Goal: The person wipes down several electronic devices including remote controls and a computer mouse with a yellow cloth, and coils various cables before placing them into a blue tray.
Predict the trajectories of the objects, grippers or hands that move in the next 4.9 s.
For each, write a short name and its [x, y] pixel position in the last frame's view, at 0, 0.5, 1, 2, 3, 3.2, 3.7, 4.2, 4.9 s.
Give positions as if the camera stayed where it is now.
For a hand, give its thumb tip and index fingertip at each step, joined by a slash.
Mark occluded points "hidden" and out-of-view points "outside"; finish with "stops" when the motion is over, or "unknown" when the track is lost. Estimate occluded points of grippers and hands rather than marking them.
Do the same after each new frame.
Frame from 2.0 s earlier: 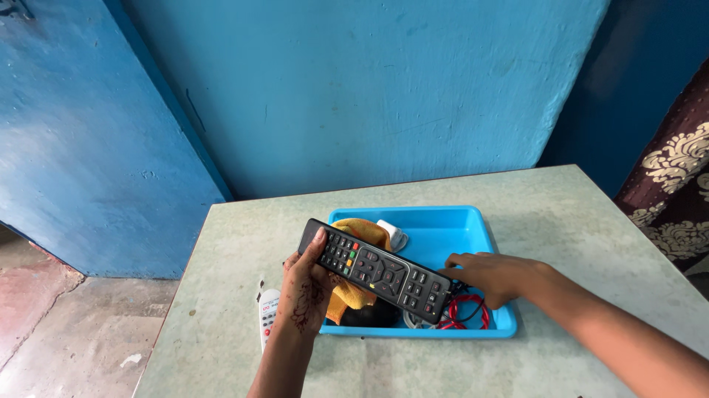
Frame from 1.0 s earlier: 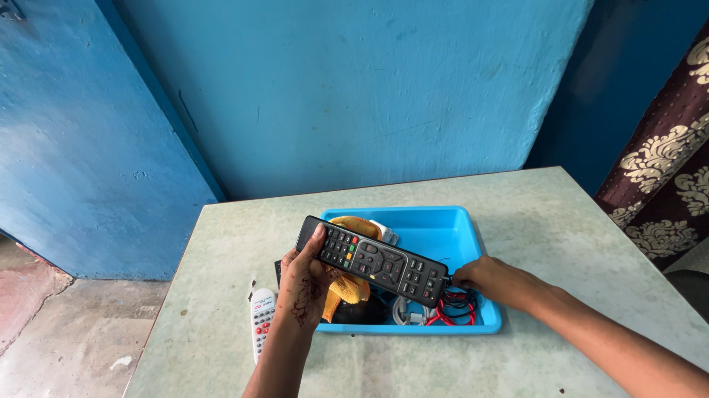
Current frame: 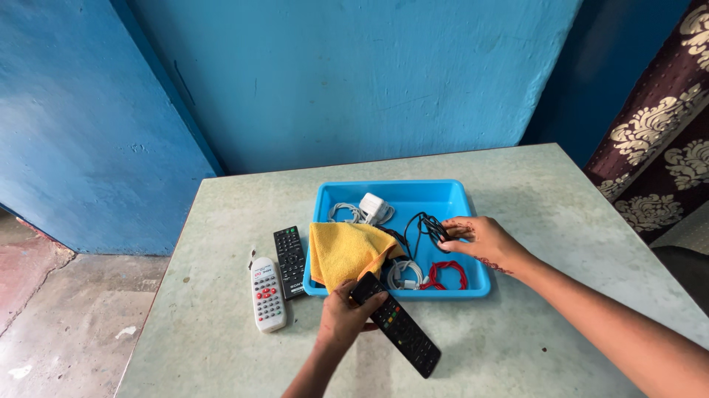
long black remote control: [395, 325] [410, 335] stops
thick black coiled cable: [430, 231] [433, 229] [420, 226] [399, 238] [431, 220] [430, 220] [430, 221] [419, 224] [405, 239]
left hand: [383, 295]/[376, 287] [391, 286]/[359, 263] [410, 230]/[396, 231] [376, 208]/[382, 222] [344, 221]/[360, 222] [317, 224]/[333, 225] [371, 199]/[372, 206] [386, 211]/[371, 202] [402, 222]/[379, 211]
right hand: [443, 247]/[441, 229] [451, 237]/[443, 227] [439, 233]/[431, 224] [422, 220]/[423, 222] [436, 213]/[430, 220] [439, 214]/[432, 225] [437, 212]/[432, 219] [427, 218]/[418, 220] [417, 230]/[418, 229]

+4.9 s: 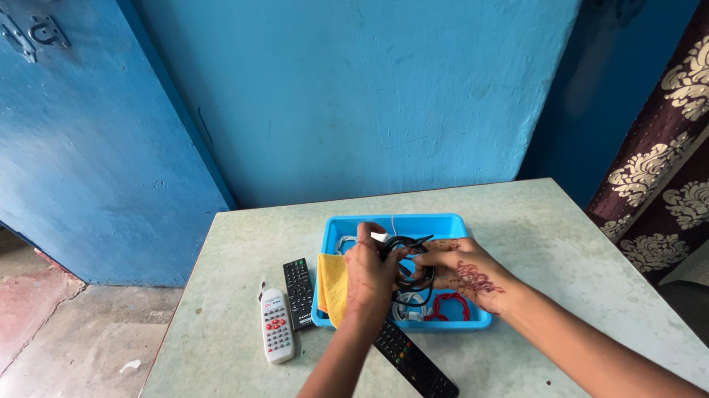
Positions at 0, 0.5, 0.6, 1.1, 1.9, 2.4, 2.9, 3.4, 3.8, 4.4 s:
thick black coiled cable: [408, 263] [417, 258] [419, 259] [450, 234] [434, 254] [419, 259] [408, 268] [407, 257] [410, 259] [415, 264]
left hand: [404, 247]/[382, 236] [390, 241]/[398, 239] [399, 250]/[405, 240] [371, 275]/[370, 270] [410, 243]/[408, 237] [412, 251]/[402, 240] [395, 261]/[382, 249] [392, 252]/[389, 257] [383, 246]/[371, 246] [401, 260]/[398, 259]
right hand: [418, 254]/[419, 253] [420, 259]/[421, 257] [421, 259]/[421, 257] [451, 230]/[450, 232] [438, 245]/[440, 247] [420, 250]/[417, 252] [409, 261]/[402, 254] [415, 246]/[410, 245] [419, 247]/[415, 246] [420, 250]/[416, 249]

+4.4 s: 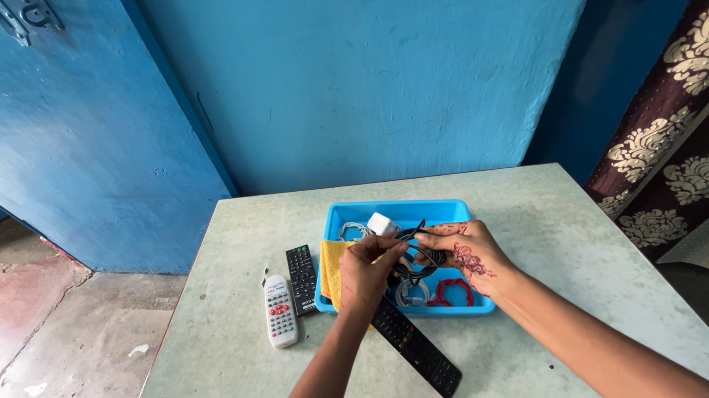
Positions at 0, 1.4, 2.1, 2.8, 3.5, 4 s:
thick black coiled cable: [419, 252] [409, 267] [444, 280] [454, 286] stops
yellow cloth: [333, 272] [333, 272] [333, 272] [333, 272] [367, 270] [349, 269]
left hand: [405, 248]/[401, 247] [396, 252]/[396, 245] [429, 282]/[432, 269] [436, 282]/[425, 269] [388, 240]/[383, 235] [325, 247]/[323, 243]
right hand: [423, 238]/[420, 237] [418, 243]/[412, 244] [450, 274]/[448, 259] [468, 271]/[442, 258] [471, 262]/[450, 251] [392, 258]/[391, 243]

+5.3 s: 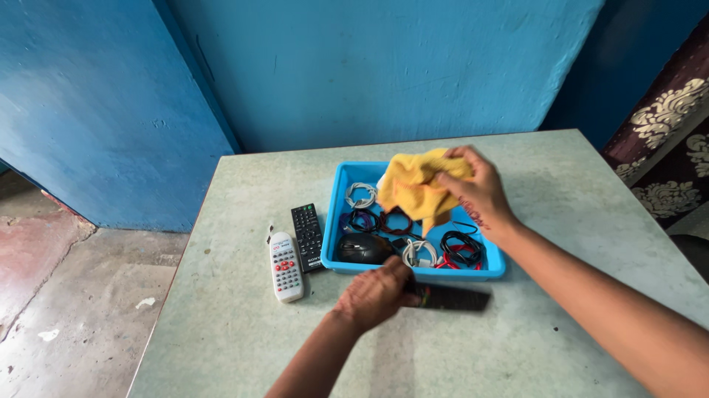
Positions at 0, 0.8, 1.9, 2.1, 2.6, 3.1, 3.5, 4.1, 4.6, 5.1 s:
long black remote control: [434, 295] hidden [400, 115] [426, 128] [437, 179] [466, 203] [463, 210] [470, 216] [475, 227] [475, 227]
yellow cloth: [421, 188] [445, 146] [408, 168] [444, 181] [504, 195] [519, 202] [526, 201] [531, 203] [457, 177] [315, 197]
white remote control: [285, 266] [285, 266] [285, 266] [285, 266] [285, 266] [285, 266] [285, 266] [285, 266] [285, 266] [300, 269]
left hand: [421, 299]/[407, 279] [405, 170]/[426, 154] [400, 163]/[360, 169] [413, 162]/[419, 162] [434, 186]/[435, 190] [462, 216]/[451, 221] [453, 220]/[446, 231] [465, 226]/[445, 232] [389, 198]/[373, 199] [307, 261]/[289, 265]
right hand: [437, 176]/[438, 160] [416, 180]/[419, 155] [412, 156]/[404, 160] [440, 177]/[427, 174] [518, 178]/[512, 171] [530, 173]/[530, 187] [539, 171]/[538, 184] [535, 171]/[534, 188] [464, 169]/[468, 150] [313, 200]/[321, 188]

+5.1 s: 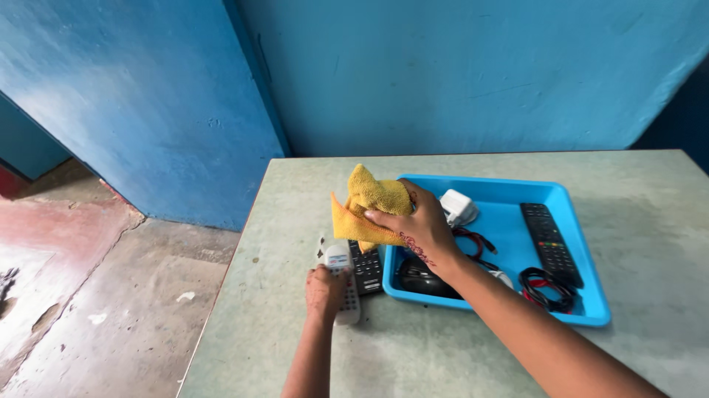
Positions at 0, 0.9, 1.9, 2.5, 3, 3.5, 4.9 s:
yellow cloth: [370, 209] [457, 193] [521, 210] [521, 225] [537, 176] [585, 167] [615, 154]
white remote control: [342, 281] [462, 209] [504, 168] [491, 162] [557, 214] [579, 235] [584, 199]
left hand: [347, 270]/[328, 273] [429, 182]/[458, 180] [458, 145]/[499, 154] [439, 141]/[477, 146] [507, 161]/[536, 158] [599, 246]/[558, 181] [587, 226]/[545, 185]
right hand: [369, 212]/[377, 199] [448, 193]/[454, 155] [523, 230]/[526, 184] [521, 232]/[522, 189] [569, 133]/[540, 131] [598, 142]/[591, 133] [625, 122]/[587, 124]

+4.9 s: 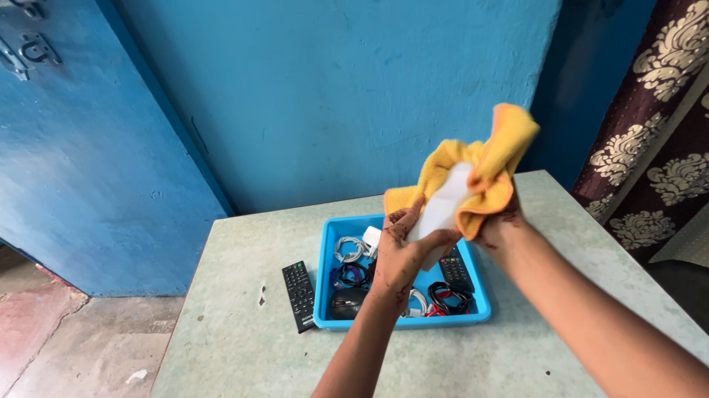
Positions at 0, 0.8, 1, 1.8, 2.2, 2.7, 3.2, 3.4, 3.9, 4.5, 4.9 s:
yellow cloth: [474, 174] [388, 206] [409, 217] [453, 163] [461, 173] [509, 226] [474, 233] [492, 232] [501, 251] [511, 255] [511, 255]
white remote control: [442, 212] [373, 201] [384, 209] [406, 167] [426, 179] [448, 219] [450, 220] [454, 222] [444, 221] stops
dark red braided coiled cable: hidden hidden hidden [381, 268] [381, 268] [381, 268] [381, 268] [381, 268] [381, 268] [387, 268] [416, 246]
small black coiled cable: [352, 274] [352, 274] [352, 274] [352, 274] [352, 274] [352, 274] [352, 274] [352, 274] [352, 274] [376, 262] [392, 254]
left hand: [452, 232]/[429, 203] [370, 189]/[377, 176] [374, 184]/[373, 183] [428, 185]/[412, 199] [437, 189]/[421, 214] [446, 246]/[445, 257] [452, 254]/[433, 255] [456, 254]/[443, 255] [427, 242]/[416, 243] [361, 273]/[361, 269] [389, 269]/[392, 268]
right hand: [474, 150]/[453, 153] [395, 204]/[384, 194] [418, 201]/[406, 194] [449, 155]/[424, 156] [446, 179]/[437, 178] [513, 228]/[519, 222] [490, 246]/[500, 228] [508, 248]/[519, 226] [494, 270]/[490, 233] [413, 284]/[391, 277] [435, 257]/[434, 267]

